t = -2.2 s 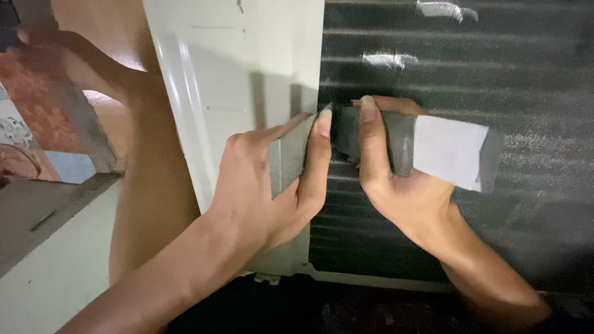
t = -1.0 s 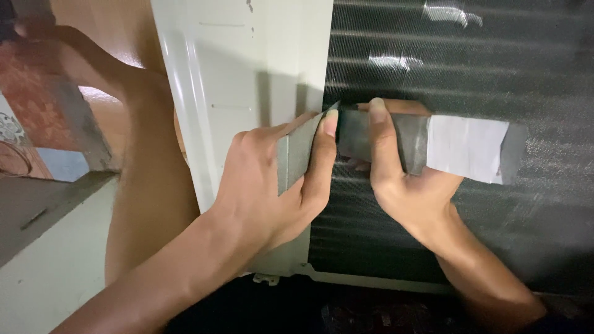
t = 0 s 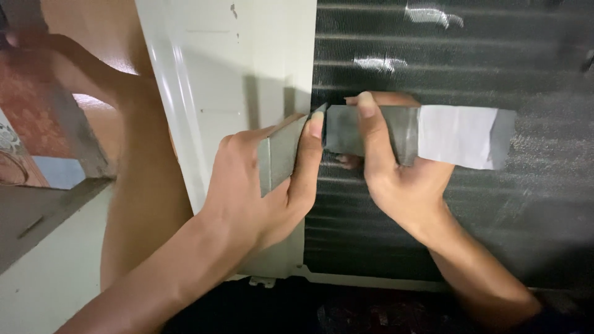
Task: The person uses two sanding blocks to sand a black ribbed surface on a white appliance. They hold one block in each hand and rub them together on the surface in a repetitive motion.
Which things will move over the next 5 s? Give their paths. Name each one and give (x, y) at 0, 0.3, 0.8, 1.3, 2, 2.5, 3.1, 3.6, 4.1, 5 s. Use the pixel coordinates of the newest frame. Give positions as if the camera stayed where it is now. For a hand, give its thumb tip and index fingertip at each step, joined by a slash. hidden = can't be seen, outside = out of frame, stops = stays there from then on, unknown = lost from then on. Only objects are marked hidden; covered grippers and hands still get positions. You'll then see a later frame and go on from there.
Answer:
bare grey metal plate: (284, 150) (283, 153) (286, 153) (283, 154) (289, 153) (292, 152) (283, 150) (282, 156) (298, 159) (224, 152)
metal plate with white tape: (418, 135) (412, 142) (408, 147) (405, 149) (411, 134) (408, 137) (433, 140) (412, 143) (398, 150) (502, 138)
left hand: (322, 133)/(317, 168) (321, 133)/(314, 168) (322, 133)/(324, 158) (319, 134)/(321, 154) (317, 136)/(322, 142) (318, 135)/(320, 134) (319, 136)/(316, 168) (318, 137)/(323, 155) (321, 139)/(319, 149) (291, 148)/(303, 135)
right hand: (359, 113)/(356, 107) (358, 115)/(358, 107) (358, 114)/(355, 105) (357, 116)/(357, 106) (358, 107)/(358, 101) (359, 107)/(354, 103) (367, 111)/(368, 108) (356, 113)/(361, 102) (351, 114)/(352, 99) (452, 119)/(456, 103)

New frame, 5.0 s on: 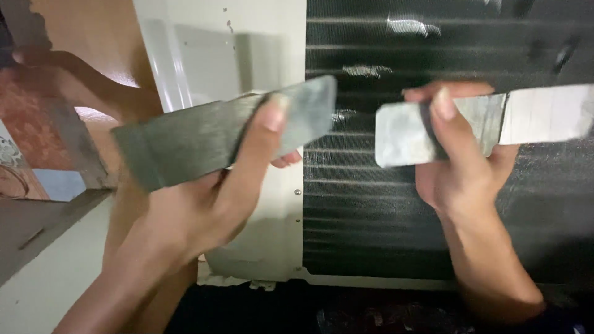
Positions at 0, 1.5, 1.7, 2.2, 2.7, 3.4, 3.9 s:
bare grey metal plate: (223, 133) outside outside outside outside outside outside
metal plate with white tape: (487, 123) outside outside outside outside outside outside
plastic water bottle with blue label: hidden hidden hidden hidden outside (17, 315) outside
left hand: (287, 126)/(299, 120) (107, 200)/(132, 194) (107, 183)/(66, 184) outside outside (104, 157)/(101, 156) (119, 168)/(112, 149)
right hand: (440, 108)/(443, 93) outside outside outside outside outside outside

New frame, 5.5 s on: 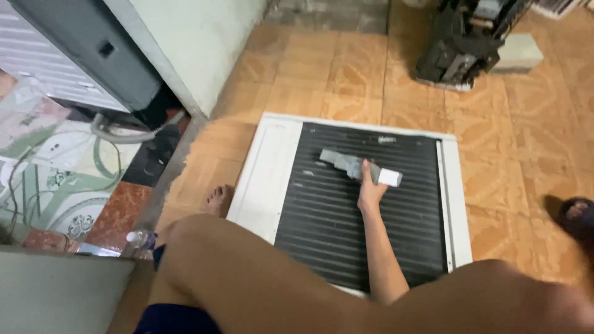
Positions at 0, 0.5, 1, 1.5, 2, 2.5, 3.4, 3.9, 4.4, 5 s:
bare grey metal plate: (341, 162) (336, 163) (338, 175) (303, 164) (268, 148) (273, 151) (270, 163) stops
metal plate with white tape: (376, 173) (371, 173) (377, 190) (347, 164) (335, 154) (326, 165) (316, 180) stops
right hand: (366, 163)/(365, 163) (362, 166)/(361, 166) (367, 180)/(366, 178) (338, 157)/(335, 157) (324, 148)/(325, 153) (308, 167)/(316, 162) (297, 184)/(304, 180) stops

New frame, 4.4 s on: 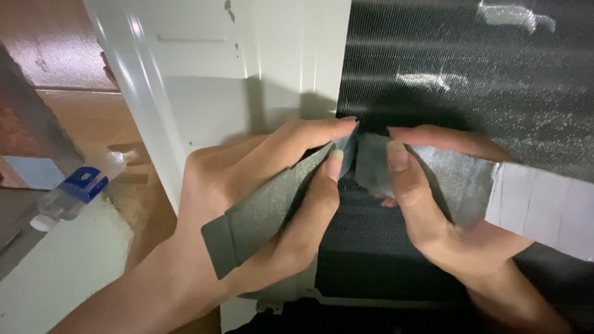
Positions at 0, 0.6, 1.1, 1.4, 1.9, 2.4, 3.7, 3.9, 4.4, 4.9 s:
bare grey metal plate: (274, 202) (277, 203) (273, 196) (275, 195) (277, 201) (277, 205) (244, 193) (249, 202) (262, 209) (266, 206)
metal plate with white tape: (483, 192) (481, 194) (483, 191) (479, 190) (473, 200) (462, 198) (463, 187) (466, 191) (459, 193) (457, 194)
left hand: (338, 166)/(347, 128) (339, 166)/(350, 127) (332, 172)/(346, 122) (332, 169)/(346, 120) (335, 162)/(340, 170) (336, 172)/(351, 157) (309, 158)/(317, 173) (316, 161)/(324, 168) (322, 169)/(336, 147) (321, 166)/(335, 149)
right hand: (387, 163)/(403, 141) (384, 163)/(400, 140) (387, 161)/(400, 141) (385, 158)/(401, 136) (375, 157)/(397, 137) (376, 158)/(393, 137) (368, 149)/(380, 130) (367, 149)/(368, 140) (366, 155)/(379, 138) (368, 152)/(387, 136)

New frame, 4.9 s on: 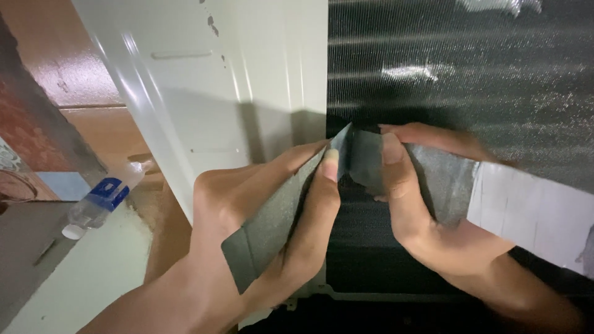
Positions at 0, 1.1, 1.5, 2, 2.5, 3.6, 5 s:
bare grey metal plate: (280, 210) (291, 222) (284, 207) (288, 206) (285, 208) (292, 215) (283, 209)
metal plate with white tape: (471, 191) (466, 197) (467, 196) (471, 192) (474, 188) (459, 199) (476, 196)
left hand: (331, 171)/(344, 153) (339, 174)/(355, 149) (330, 167)/(346, 155) (332, 168)/(347, 158) (331, 169)/(347, 156) stops
right hand: (379, 152)/(397, 136) (375, 158)/(391, 139) (376, 154)/(395, 139) (381, 147)/(400, 132) (382, 146)/(404, 131) (372, 154)/(384, 135) (384, 148)/(404, 139)

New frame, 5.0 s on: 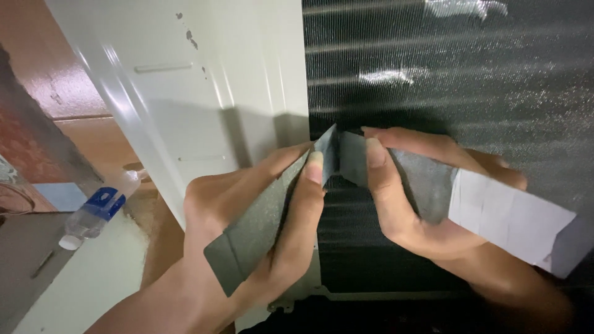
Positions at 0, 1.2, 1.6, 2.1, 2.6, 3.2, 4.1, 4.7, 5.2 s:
bare grey metal plate: (266, 213) (268, 212) (266, 214) (262, 208) (265, 212) (265, 230) (260, 185) (271, 155) (276, 156)
metal plate with white tape: (451, 194) (445, 195) (440, 199) (450, 188) (444, 192) (446, 200) (482, 186) (449, 179) (445, 172)
left hand: (316, 174)/(329, 158) (315, 172)/(326, 156) (313, 173)/(327, 158) (311, 170)/(323, 158) (314, 174)/(327, 161) (322, 207)/(328, 214) (296, 204)/(268, 170) (298, 171)/(285, 145) (302, 168)/(296, 149)
right hand: (365, 151)/(383, 142) (364, 148)/(378, 134) (361, 155)/(377, 135) (365, 154)/(375, 137) (367, 148)/(376, 132) (360, 175)/(362, 155) (418, 182)/(439, 147) (388, 179)/(414, 149) (387, 173)/(407, 142)

